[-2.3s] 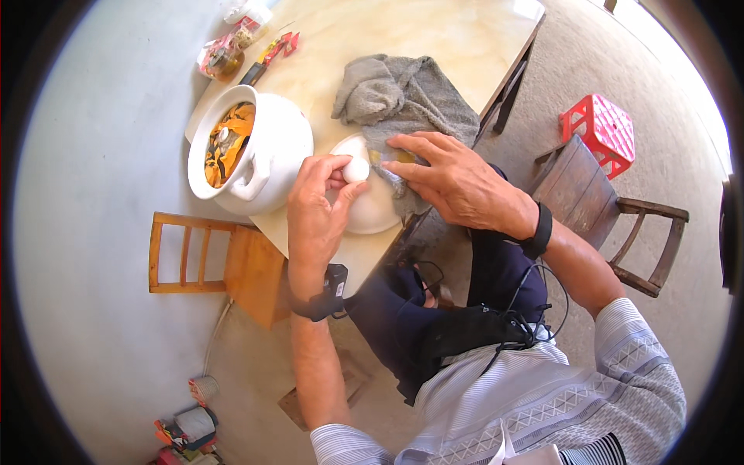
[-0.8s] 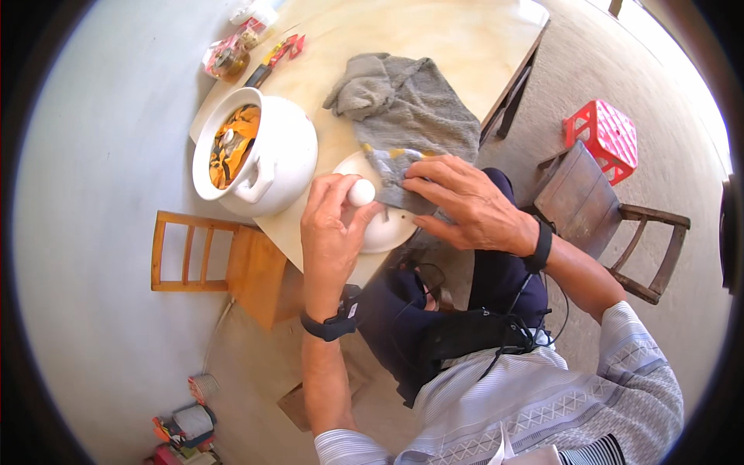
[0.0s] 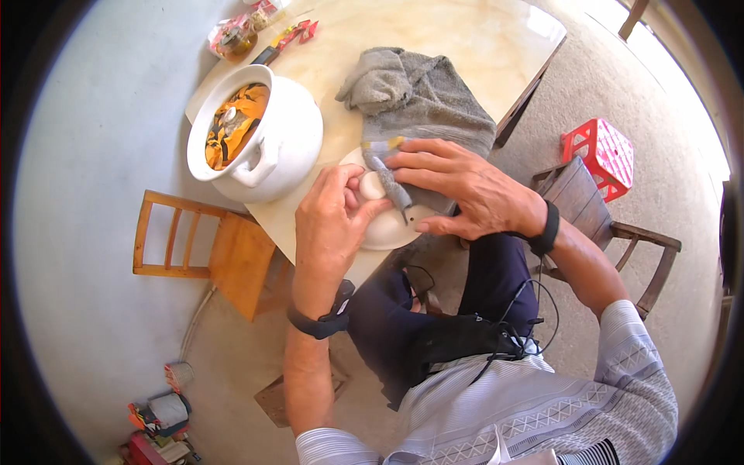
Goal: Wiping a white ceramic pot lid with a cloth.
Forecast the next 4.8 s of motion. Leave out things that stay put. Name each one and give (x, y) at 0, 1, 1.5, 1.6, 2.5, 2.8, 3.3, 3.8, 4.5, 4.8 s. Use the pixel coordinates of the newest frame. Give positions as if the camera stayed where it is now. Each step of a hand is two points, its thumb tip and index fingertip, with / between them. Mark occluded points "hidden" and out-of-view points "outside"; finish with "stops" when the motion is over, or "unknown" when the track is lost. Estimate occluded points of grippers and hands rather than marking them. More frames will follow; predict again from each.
grey cloth towel: (414, 110) (414, 105) (415, 99) (408, 97) (421, 113) (417, 122) (412, 122) (392, 119) (386, 117) (400, 122)
left hand: (381, 203)/(360, 170) (379, 199)/(364, 172) (377, 199)/(366, 169) (376, 199)/(365, 168) (371, 204)/(364, 174) (368, 212)/(358, 179) (372, 214)/(343, 179) (376, 209)/(332, 161) (376, 212)/(317, 154) (377, 215)/(327, 158)
right hand: (420, 227)/(395, 171) (399, 235)/(382, 153) (393, 178)/(375, 140) (384, 164)/(369, 136) (427, 197)/(413, 178) (408, 215)/(391, 193) (440, 203)/(405, 160) (421, 188)/(379, 151) (384, 178)/(360, 153) (430, 211)/(407, 168)

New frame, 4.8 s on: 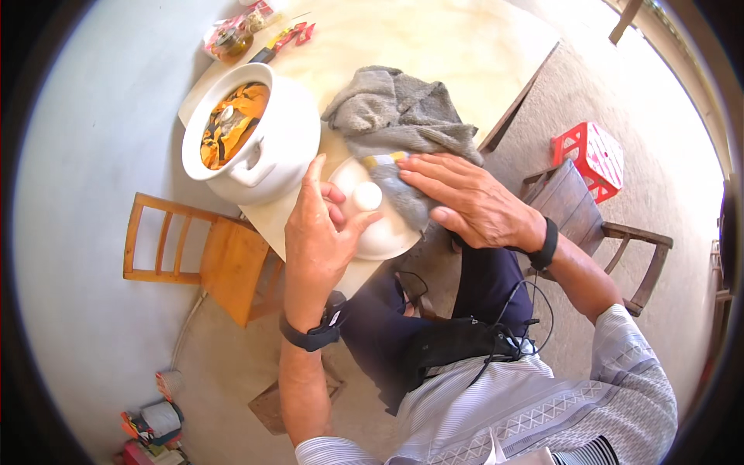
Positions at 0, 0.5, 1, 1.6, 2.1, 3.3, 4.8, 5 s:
white ceramic pot lid: (373, 209) (370, 211) (369, 210) (377, 206) (379, 228) (380, 212) (372, 206) (371, 205)
grey cloth towel: (399, 123) (402, 128) (404, 124) (387, 115) (380, 132) (381, 115) (401, 116) (406, 118)
left hand: (374, 216)/(324, 159) (366, 215)/(348, 187) (368, 211)/(351, 184) (373, 210)/(341, 174) (365, 204)/(312, 154) (377, 212)/(301, 158) (376, 233)/(318, 182) (371, 232)/(329, 186)
right hand: (429, 211)/(405, 169) (414, 234)/(392, 183) (403, 215)/(384, 166) (382, 177)/(363, 152) (378, 224)/(346, 199) (356, 185)/(340, 170) (393, 192)/(377, 148) (403, 223)/(396, 164)

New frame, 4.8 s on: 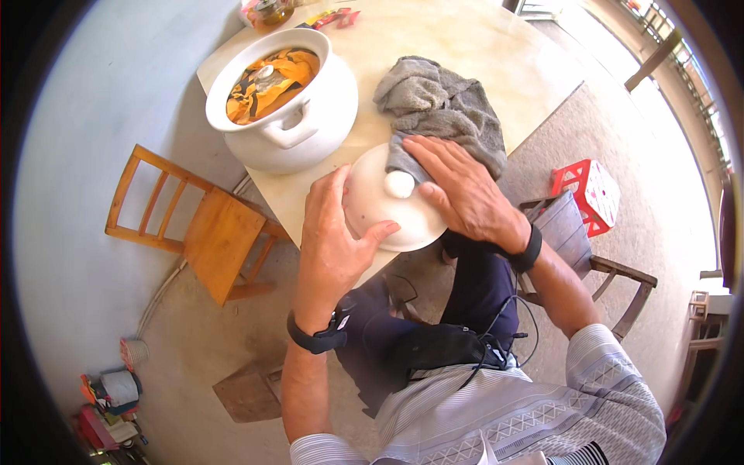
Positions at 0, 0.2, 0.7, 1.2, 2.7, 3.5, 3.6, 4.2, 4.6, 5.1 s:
white ceramic pot lid: (395, 198) (394, 196) (395, 195) (395, 189) (371, 191) stops
grey cloth towel: (442, 116) (445, 120) (448, 120) (453, 106) (445, 142) (443, 142) (446, 143) (442, 143) (443, 132) (445, 143)
left hand: (393, 225)/(345, 163) (388, 223)/(357, 169) (382, 211)/(391, 166) (388, 179)/(371, 160) (310, 191)/(357, 166) (348, 200)/(373, 172) (345, 198)/(371, 173) (352, 204)/(370, 174) (362, 208)/(365, 167) (352, 214)/(361, 179)
right hand: (419, 187)/(410, 142) (422, 220)/(427, 161) (424, 218)/(424, 167) (440, 157)/(437, 155) (403, 231)/(385, 198) (415, 286)/(407, 210) (419, 304)/(398, 227) (408, 293)/(407, 216) (375, 238)/(379, 167) (402, 295)/(375, 213)

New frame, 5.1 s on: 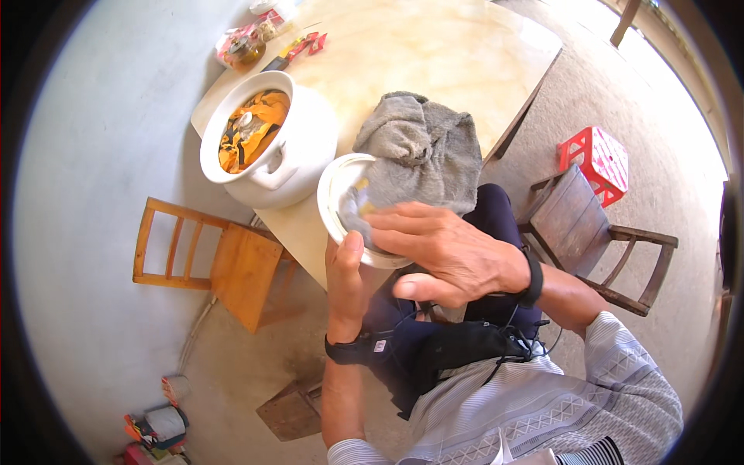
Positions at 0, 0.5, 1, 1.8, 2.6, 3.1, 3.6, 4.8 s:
white ceramic pot lid: (367, 212) (367, 215) (354, 214) (361, 219) (365, 215) (357, 213) (378, 211) (384, 215)
grey cloth towel: (417, 155) (427, 154) (431, 150) (426, 157) (420, 155) (422, 144) (412, 136) (405, 137)
left hand: (349, 235)/(356, 200) (336, 237)/(356, 201) (316, 239)/(331, 202) (319, 243)/(334, 209) (331, 238)/(354, 202) (337, 230)/(352, 196) (356, 227)/(356, 189) (377, 245)/(354, 192)
right hand: (397, 306)/(367, 233) (413, 292)/(409, 231) (380, 257)/(373, 201) (425, 266)/(415, 228) (423, 280)/(410, 243) (362, 234)/(355, 192) (375, 187)/(362, 173) (376, 178)/(351, 152)

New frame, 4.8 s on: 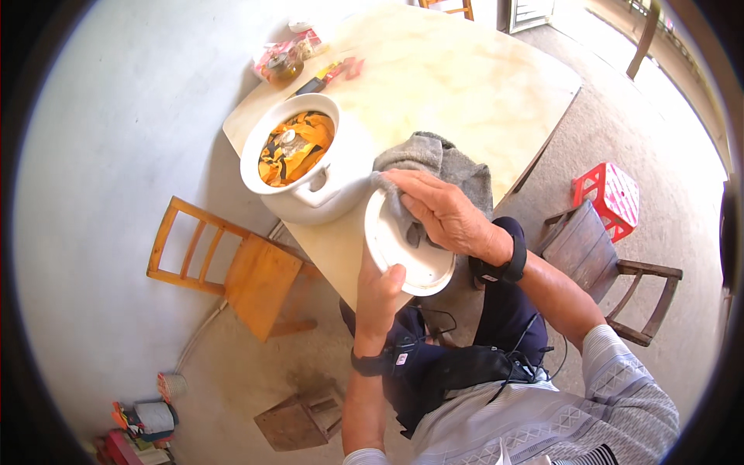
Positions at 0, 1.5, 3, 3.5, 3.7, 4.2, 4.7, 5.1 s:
white ceramic pot lid: (409, 241) (409, 251) (398, 253) (403, 264) (419, 267) (410, 242) (431, 261) (404, 248)
grey cloth towel: (435, 170) (440, 170) (448, 173) (439, 177) (442, 171) (435, 183) (419, 182) (439, 185)
left hand: (402, 267)/(382, 217) (376, 249)/(390, 227) (380, 259)/(373, 227) (380, 265)/(373, 234) (390, 265)/(386, 235) (391, 258)/(390, 231) (404, 262)/(409, 231) (386, 257)/(386, 234)
right hand: (406, 205)/(385, 179) (396, 211)/(372, 192) (409, 223)/(377, 197) (397, 248)/(363, 237) (401, 240)/(367, 230) (440, 215)/(436, 180) (406, 235)/(368, 215) (424, 213)/(415, 181)

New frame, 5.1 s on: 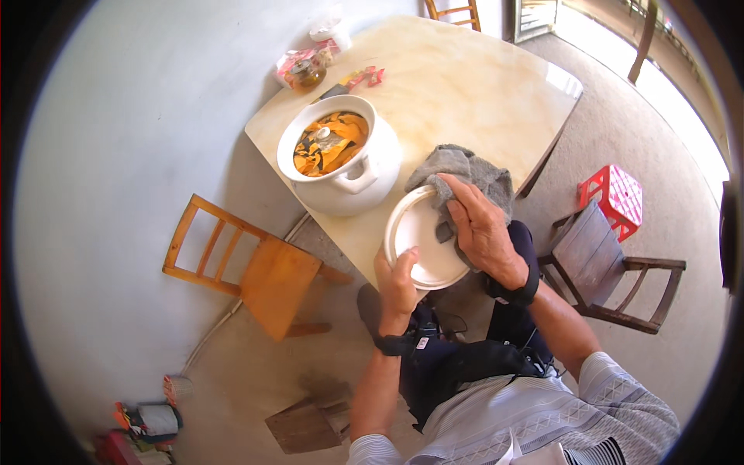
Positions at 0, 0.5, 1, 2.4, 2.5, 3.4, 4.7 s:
white ceramic pot lid: (428, 238) (435, 250) (421, 237) (414, 235) (420, 239) (427, 244) (431, 257)
grey cloth towel: (460, 179) (464, 180) (471, 180) (474, 188) (474, 185) (478, 188) (460, 187)
left hand: (412, 247)/(411, 226) (410, 247)/(411, 225) (396, 236)/(392, 214) (398, 250)/(388, 222) (397, 249)/(392, 220) (406, 261)/(399, 228) (407, 266)/(398, 242)
right hand: (448, 205)/(440, 175) (436, 216)/(420, 188) (434, 203)/(420, 172) (442, 212)/(437, 177) (440, 209)/(431, 175) (456, 199)/(445, 184) (433, 205)/(428, 206)

